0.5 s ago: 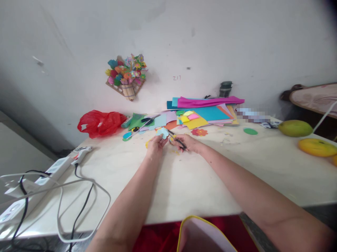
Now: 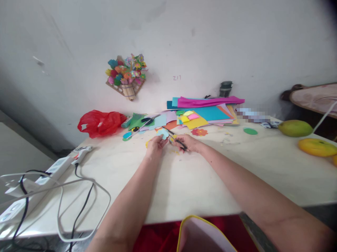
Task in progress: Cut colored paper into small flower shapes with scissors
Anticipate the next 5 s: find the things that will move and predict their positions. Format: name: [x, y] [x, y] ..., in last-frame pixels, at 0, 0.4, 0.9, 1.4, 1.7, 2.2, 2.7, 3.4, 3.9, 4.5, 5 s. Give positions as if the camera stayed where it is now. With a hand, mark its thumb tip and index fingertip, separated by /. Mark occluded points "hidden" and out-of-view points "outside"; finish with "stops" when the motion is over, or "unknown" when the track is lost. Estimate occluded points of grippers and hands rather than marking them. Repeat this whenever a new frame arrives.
black-handled scissors: [177, 141] [180, 140] [184, 129] [179, 133] [180, 132] [180, 133] [192, 142] [186, 145] stops
light blue paper flower: [163, 134] [162, 133] [172, 140] [174, 143] [172, 139] [167, 136] [161, 134] [166, 137] stops
left hand: [162, 136]/[161, 134] [162, 136]/[161, 133] [172, 141]/[170, 141] [174, 144]/[171, 145] [172, 141]/[170, 140] [167, 138]/[163, 140] [161, 136]/[159, 137] [165, 138]/[163, 137] stops
right hand: [171, 145]/[174, 145] [175, 143]/[179, 145] [179, 137]/[180, 132] [176, 141]/[176, 134] [175, 138]/[176, 132] [174, 137]/[177, 135] [190, 148]/[191, 149] [183, 151]/[185, 150] [181, 152]/[183, 151] stops

